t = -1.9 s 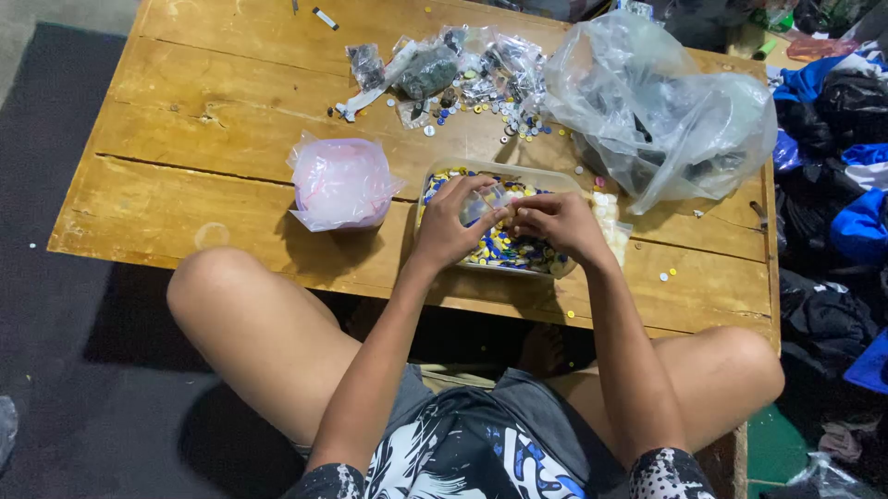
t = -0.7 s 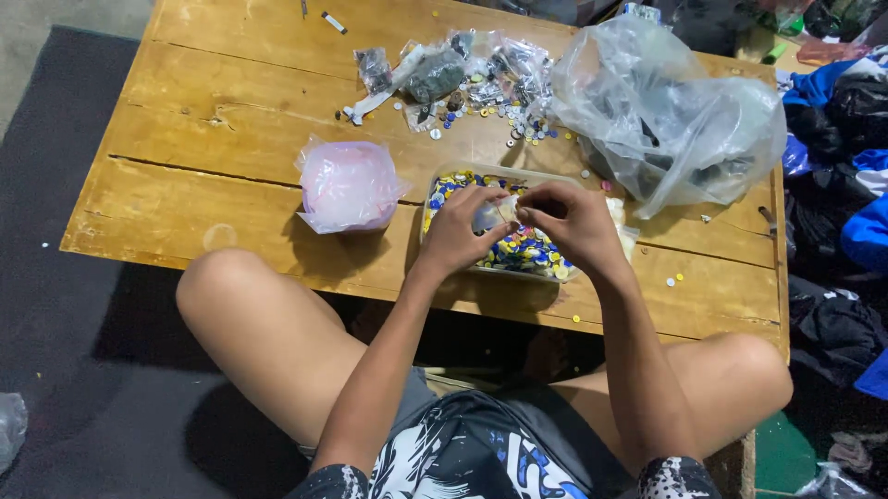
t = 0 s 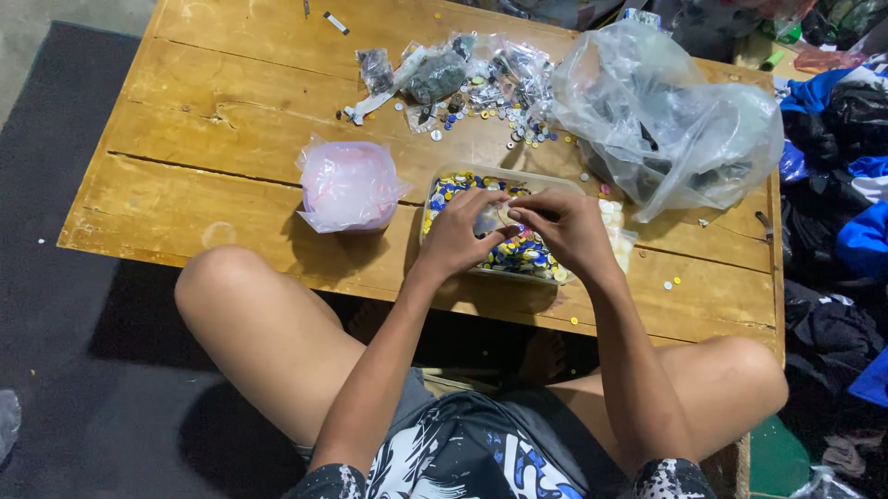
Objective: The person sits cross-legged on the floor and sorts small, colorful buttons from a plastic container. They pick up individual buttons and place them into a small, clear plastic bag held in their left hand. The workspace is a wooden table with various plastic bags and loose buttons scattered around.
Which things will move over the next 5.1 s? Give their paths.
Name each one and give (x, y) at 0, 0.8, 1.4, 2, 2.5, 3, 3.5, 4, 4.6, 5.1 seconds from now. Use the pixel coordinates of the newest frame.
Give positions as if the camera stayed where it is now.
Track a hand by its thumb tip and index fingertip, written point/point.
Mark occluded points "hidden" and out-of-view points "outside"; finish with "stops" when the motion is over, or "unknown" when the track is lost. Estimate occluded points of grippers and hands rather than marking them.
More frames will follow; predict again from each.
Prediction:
small clear plastic bag: (494, 218) (497, 219) (499, 217) (484, 204) stops
left hand: (512, 232)/(512, 197) (510, 231)/(513, 197) (515, 231)/(513, 194) (507, 210)/(496, 183) stops
right hand: (512, 214)/(509, 203) (522, 201)/(518, 194) (517, 194)/(516, 190) (542, 226)/(531, 210) (487, 259)/(487, 236) (501, 240)/(498, 223) (530, 212)/(522, 193) (524, 209)/(518, 195) (534, 209)/(525, 188) (533, 202)/(531, 183)

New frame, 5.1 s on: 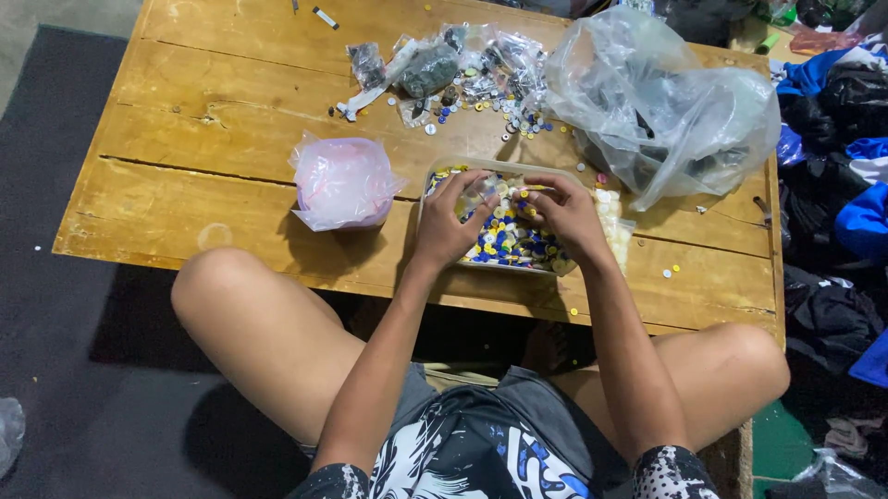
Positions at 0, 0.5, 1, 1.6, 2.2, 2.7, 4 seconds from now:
small clear plastic bag: (477, 195) (477, 197) (484, 199) (487, 202) (459, 183) stops
left hand: (499, 199)/(490, 175) (499, 199)/(491, 175) (505, 207)/(499, 177) (503, 213)/(504, 181) (473, 179)/(467, 156) stops
right hand: (528, 193)/(526, 173) (515, 205)/(514, 193) (536, 199)/(526, 176) (514, 195)/(504, 181) (459, 253)/(451, 217) (444, 241)/(454, 225) (488, 219)/(483, 199)

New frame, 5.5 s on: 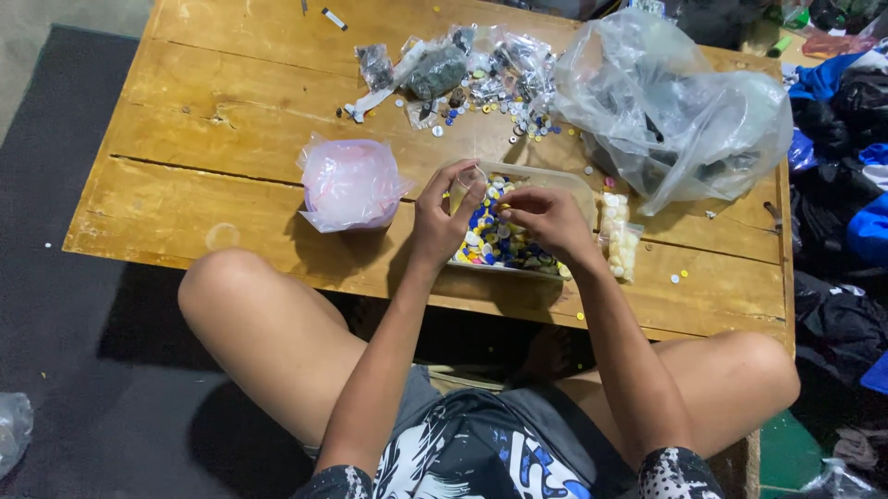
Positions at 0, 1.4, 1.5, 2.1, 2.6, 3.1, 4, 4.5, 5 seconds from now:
small clear plastic bag: (468, 187) (467, 189) (467, 189) (493, 204) (503, 206) (503, 208) (490, 199) (494, 203) (497, 206)
left hand: (484, 184)/(476, 159) (488, 184)/(480, 160) (488, 185)/(480, 160) (506, 214)/(505, 182) (501, 223)/(514, 187) (511, 220)/(517, 192) (508, 207)/(503, 177) (500, 215)/(509, 184) (502, 217)/(508, 190)
right hand: (500, 216)/(499, 198) (514, 212)/(510, 199) (516, 210)/(511, 197) (530, 199)/(524, 182) (531, 203)/(514, 188) (525, 201)/(512, 180) (540, 186)/(543, 164) (516, 198)/(514, 171) (531, 203)/(519, 176)

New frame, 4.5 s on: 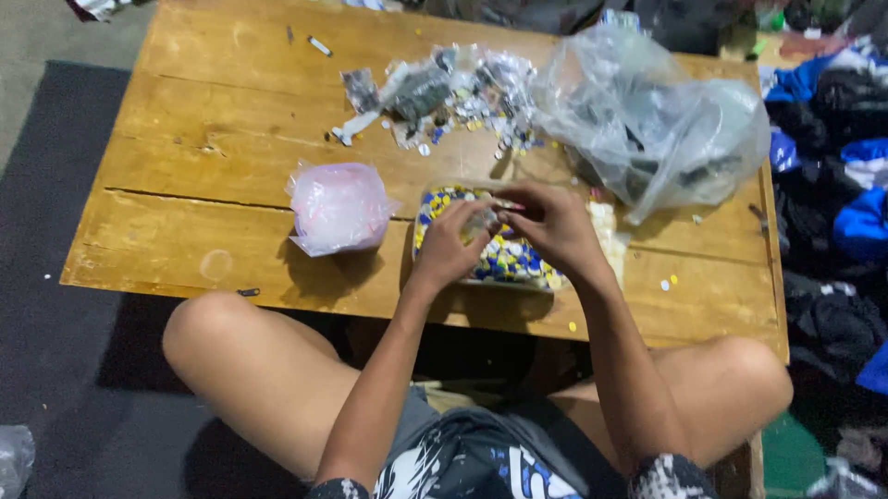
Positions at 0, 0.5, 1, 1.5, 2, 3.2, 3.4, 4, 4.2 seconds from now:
right hand: (501, 217)/(497, 191) (515, 222)/(502, 196) (493, 261)/(478, 233) (496, 230)/(486, 211) (516, 223)/(508, 200) (498, 255)/(493, 243) (507, 236)/(494, 228) (502, 234)/(498, 209) (515, 227)/(508, 212)

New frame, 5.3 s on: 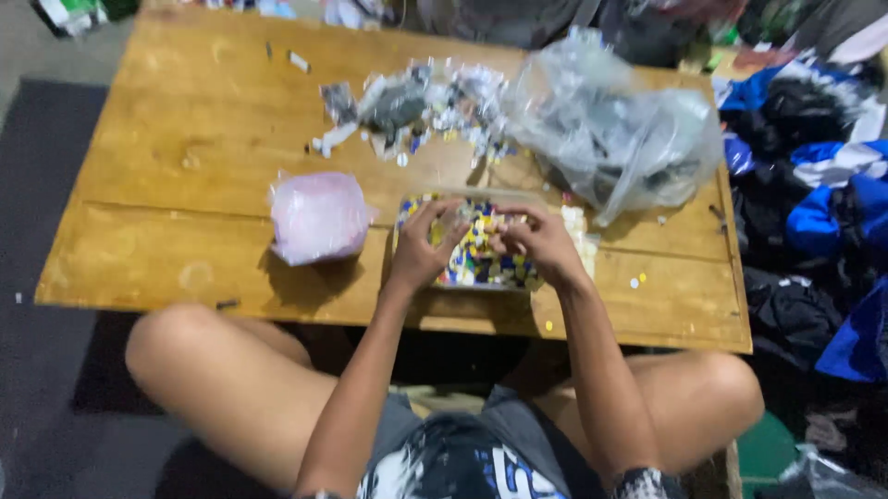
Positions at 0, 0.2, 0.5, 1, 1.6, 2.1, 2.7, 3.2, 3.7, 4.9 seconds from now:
small clear plastic bag: (450, 222) (454, 225) (464, 235) (459, 231) (460, 234) (444, 222) (429, 217) (434, 222) (431, 216) (414, 211)
left hand: (470, 226)/(462, 204) (472, 229)/(465, 207) (475, 245)/(473, 216) (481, 239)/(471, 225) (472, 242)/(475, 226) (457, 214)/(462, 199) (444, 209)/(441, 190) (450, 215)/(448, 195) (446, 209)/(444, 191) (426, 200)/(423, 183)
right hand: (496, 231)/(489, 205) (506, 224)/(508, 200) (518, 225)/(508, 188) (486, 221)/(477, 185) (479, 214)/(479, 188) (503, 202)/(488, 194) (455, 256)/(448, 235) (480, 219)/(477, 202) (485, 217)/(482, 204) (494, 237)/(493, 231)

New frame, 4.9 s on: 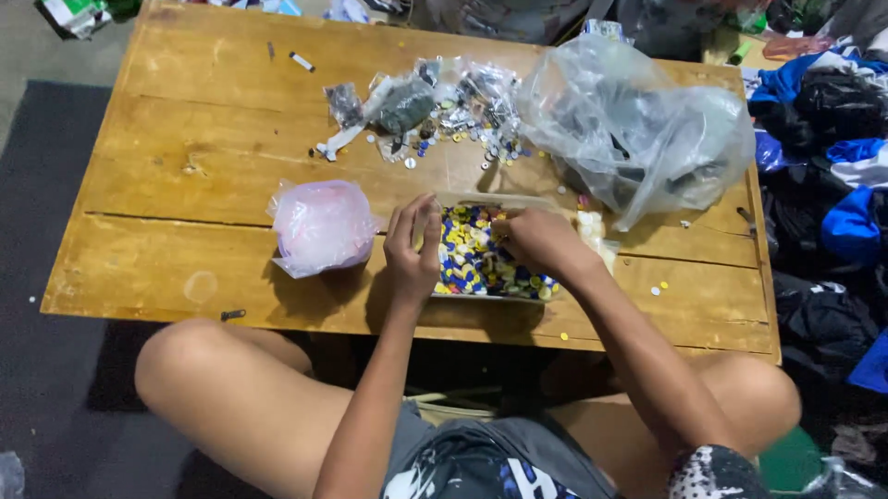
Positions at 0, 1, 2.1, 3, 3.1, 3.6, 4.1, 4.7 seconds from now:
small clear plastic bag: (423, 225) (447, 227) (420, 203) (444, 237) (445, 238) (447, 240) stops
left hand: (437, 213)/(433, 194) (474, 236)/(456, 206) (442, 201)/(435, 176) (470, 243)/(461, 217) (471, 243)/(462, 217) (472, 247)/(463, 222) stops
right hand: (507, 246)/(507, 240) (511, 271)/(494, 240) (435, 252)/(436, 238) (498, 244)/(495, 230) (494, 240)/(491, 230) (501, 239)/(495, 231) (503, 243)/(498, 230) (493, 249)/(486, 231)

